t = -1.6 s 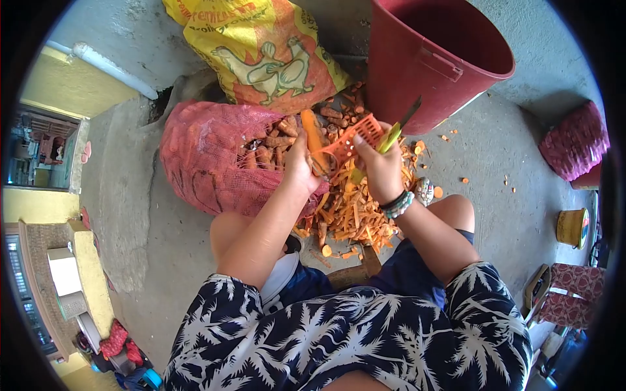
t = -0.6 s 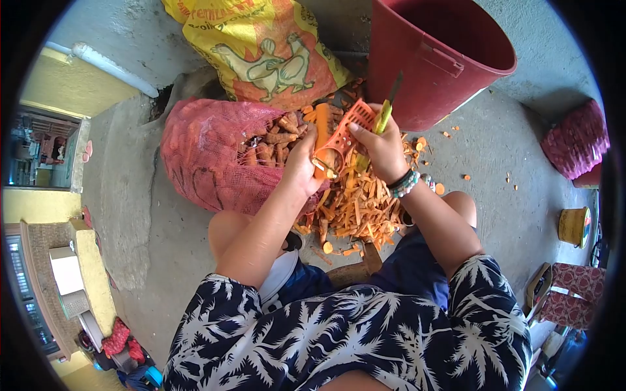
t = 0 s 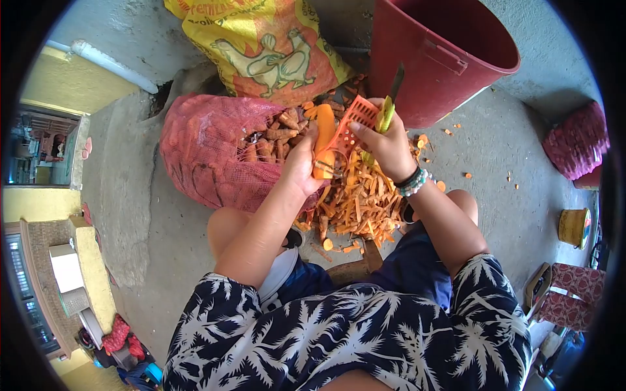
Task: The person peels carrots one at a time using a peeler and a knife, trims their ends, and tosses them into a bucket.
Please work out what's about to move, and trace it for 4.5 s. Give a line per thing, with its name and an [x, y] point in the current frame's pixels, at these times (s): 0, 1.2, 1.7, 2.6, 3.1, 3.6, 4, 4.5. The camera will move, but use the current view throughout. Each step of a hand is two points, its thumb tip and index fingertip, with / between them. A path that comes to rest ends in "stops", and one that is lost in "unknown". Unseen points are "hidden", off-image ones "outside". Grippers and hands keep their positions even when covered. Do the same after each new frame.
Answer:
slender carrot: [325, 141] [334, 158] [324, 144] [329, 136] hidden hidden hidden hidden
orange plastic peeler: [350, 129] [382, 94] [393, 93] [389, 87] [400, 104] [394, 134] [392, 123] [387, 136]
green-handled knife: [387, 111] [429, 90] [433, 91] [443, 99] [410, 84] [382, 101] [384, 105] [378, 107]
left hand: [314, 123]/[334, 126] [325, 133]/[351, 148] [311, 120]/[338, 133] [314, 119]/[333, 122] outside [309, 118]/[298, 111] [311, 140]/[312, 132] [245, 74]/[281, 73]
right hand: [353, 123]/[361, 106] [395, 84]/[403, 76] [399, 88]/[409, 78] [398, 87]/[413, 73] [403, 98]/[406, 85] [387, 112]/[388, 105] [391, 114]/[392, 109] [382, 121]/[382, 111]

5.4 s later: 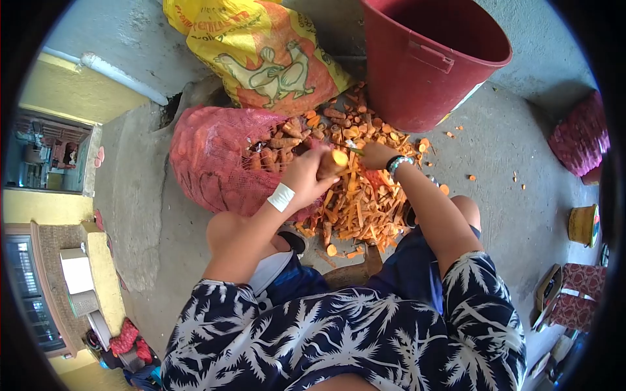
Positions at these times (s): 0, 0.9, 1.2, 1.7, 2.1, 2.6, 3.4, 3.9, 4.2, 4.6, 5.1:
large thick carrot: [331, 163] [299, 131] [298, 127] [298, 130] [298, 129] [310, 152] [314, 132] [310, 136] [318, 148] [316, 152] [316, 155]
orange plastic peeler: [375, 177] [331, 175] [329, 174] [327, 171] [333, 153] [385, 183] [335, 125] [366, 91] [388, 81] [390, 85] [342, 115]
green-handled knife: [359, 152] [344, 149] [342, 144] [337, 141] [352, 127] [360, 121] [374, 109] [405, 83] [418, 79] [419, 81] [371, 102]
left hand: [337, 180]/[327, 150] [279, 126]/[283, 125] [276, 125]/[281, 122] [280, 129]/[284, 125] [252, 150]/[283, 127] [310, 170]/[313, 173] [300, 124]/[320, 131] [321, 156]/[323, 136] [319, 177]/[327, 146] [321, 177]/[324, 146] [321, 173]/[323, 156]
right hand: [363, 161]/[366, 158] [328, 158]/[323, 154] [324, 156]/[318, 155] [323, 159]/[319, 157] [335, 134]/[331, 131] [379, 175]/[383, 176] [340, 120]/[350, 108] [374, 84]/[384, 76] [388, 76]/[397, 69] [393, 78]/[402, 74] [345, 114]/[355, 101]

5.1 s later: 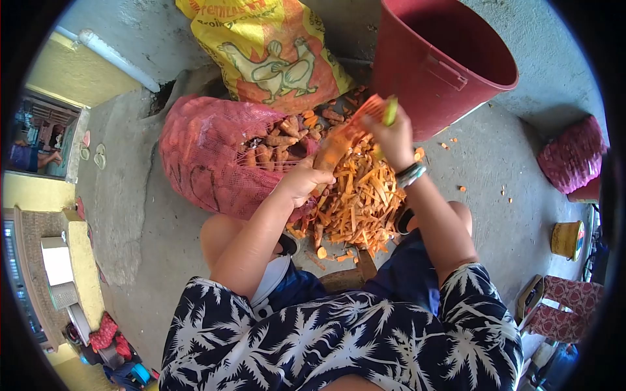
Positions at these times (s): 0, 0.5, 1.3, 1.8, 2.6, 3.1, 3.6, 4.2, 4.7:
large thick carrot: [329, 158] [331, 163] [330, 162] [332, 160] [309, 136] [330, 160] [331, 162] [334, 164] [339, 164]
orange plastic peeler: [359, 120] [360, 122] [400, 108] [356, 124] [397, 105] [378, 106] [385, 107] [399, 110] [390, 110]
green-handled knife: [390, 111] [388, 109] [428, 106] [384, 117] [426, 104] [406, 105] [414, 101] [425, 101] [409, 94]
left hand: [333, 178]/[334, 160] [333, 185]/[334, 169] [328, 182]/[329, 174] [330, 188]/[331, 168] [314, 158]/[313, 147] [338, 190]/[335, 178] [333, 190]/[329, 178] [323, 190]/[314, 174] [316, 189]/[315, 167]
right hand: [363, 120]/[373, 108] [366, 116]/[377, 106] [406, 101]/[413, 99] [361, 121]/[371, 112] [405, 100]/[412, 98] [383, 105]/[391, 98] [385, 105]/[396, 101] [405, 103]/[412, 104] [395, 105]/[402, 102]

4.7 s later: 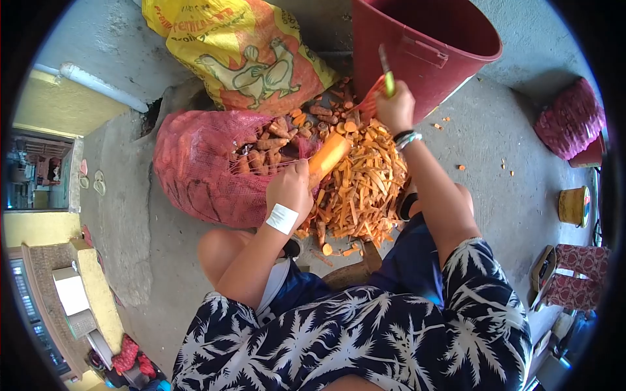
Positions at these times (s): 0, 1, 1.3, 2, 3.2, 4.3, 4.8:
large thick carrot: [325, 161] [316, 155] [317, 154] [319, 154] [294, 157] [306, 147] [327, 125]
orange plastic peeler: [371, 98] [388, 87] [385, 88] [372, 88] [371, 103] [379, 96] [381, 103]
green-handled knife: [388, 79] [420, 86] [417, 84] [408, 87] [409, 102] [413, 97] [396, 111]
left hand: [305, 189]/[301, 168] [319, 189]/[316, 173] [319, 187]/[317, 174] [318, 195]/[321, 180] [303, 193]/[318, 147] [317, 162]/[304, 133] [304, 149]/[291, 123]
right hand: [374, 93]/[383, 88] [393, 80]/[402, 74] [389, 79]/[397, 74] [381, 85]/[387, 78] [387, 94]/[390, 93] [391, 89]/[394, 87] [387, 94]/[375, 88]

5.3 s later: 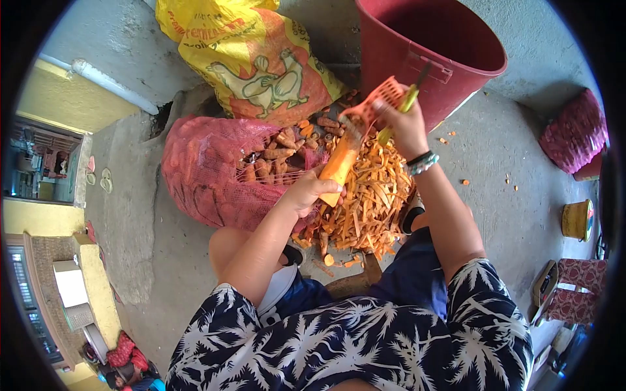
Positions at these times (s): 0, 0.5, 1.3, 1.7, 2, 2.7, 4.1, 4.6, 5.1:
large thick carrot: [340, 164] [329, 170] [310, 160] [317, 168] [321, 173] [330, 172] [316, 180] [324, 178] [323, 184]
orange plastic peeler: [373, 105] [366, 115] [384, 106] [348, 124] [371, 107] [384, 104] [377, 111] [371, 108] [363, 123]
green-handled knife: [410, 98] [388, 106] [413, 103] [380, 121] [404, 105] [411, 97] [402, 108] [401, 102] [381, 108]
left hand: [339, 187]/[344, 175] [325, 193]/[314, 177] [323, 186]/[317, 168] [331, 194]/[324, 169] [328, 201]/[322, 171] [331, 211]/[327, 181] [309, 204]/[325, 186] [323, 211]/[322, 179] [320, 210]/[311, 184]
right hand: [376, 101]/[383, 93] [368, 114]/[383, 103] [391, 98]/[401, 97] [351, 122]/[361, 111] [375, 107]/[389, 98] [390, 94]/[403, 89] [377, 108]/[390, 102] [374, 102]/[388, 92] [368, 118]/[379, 108]

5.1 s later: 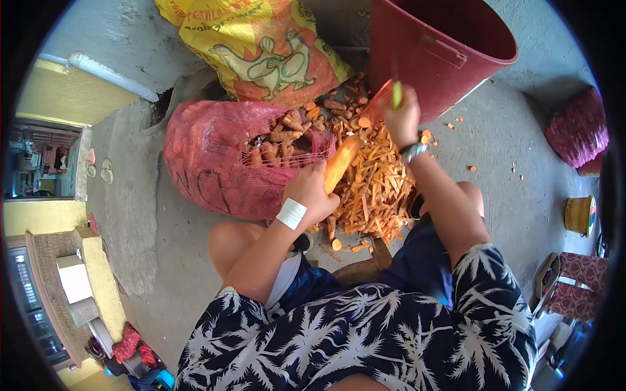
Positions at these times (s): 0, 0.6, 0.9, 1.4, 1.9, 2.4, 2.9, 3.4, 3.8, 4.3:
large thick carrot: [337, 166] [323, 148] [315, 147] [335, 154] [335, 151] [335, 148] [344, 155] [319, 168] hidden hidden
orange plastic peeler: [378, 104] [396, 93] [400, 91] [407, 79] [408, 78] [385, 85] [405, 79] [440, 82] [426, 82] [405, 102]
green-handled knife: [396, 89] [422, 84] [429, 85] [439, 77] [442, 78] [423, 87] [437, 81] [468, 92] [456, 90] [421, 95]
left hand: [335, 193]/[325, 166] [321, 180]/[310, 152] [291, 163]/[327, 148] [336, 193]/[347, 167] [325, 178]/[342, 158] [322, 169]/[341, 153] [326, 176]/[352, 160] [318, 161]/[324, 162] outside [317, 123]/[316, 126]
right hand: [384, 99]/[395, 89] [403, 86]/[419, 78] [406, 83]/[416, 81] [415, 69]/[426, 67] [420, 71]/[429, 69] [388, 83]/[401, 71] [412, 75]/[425, 69] [452, 78]/[456, 78] [438, 78]/[441, 77] [405, 99]/[408, 94]

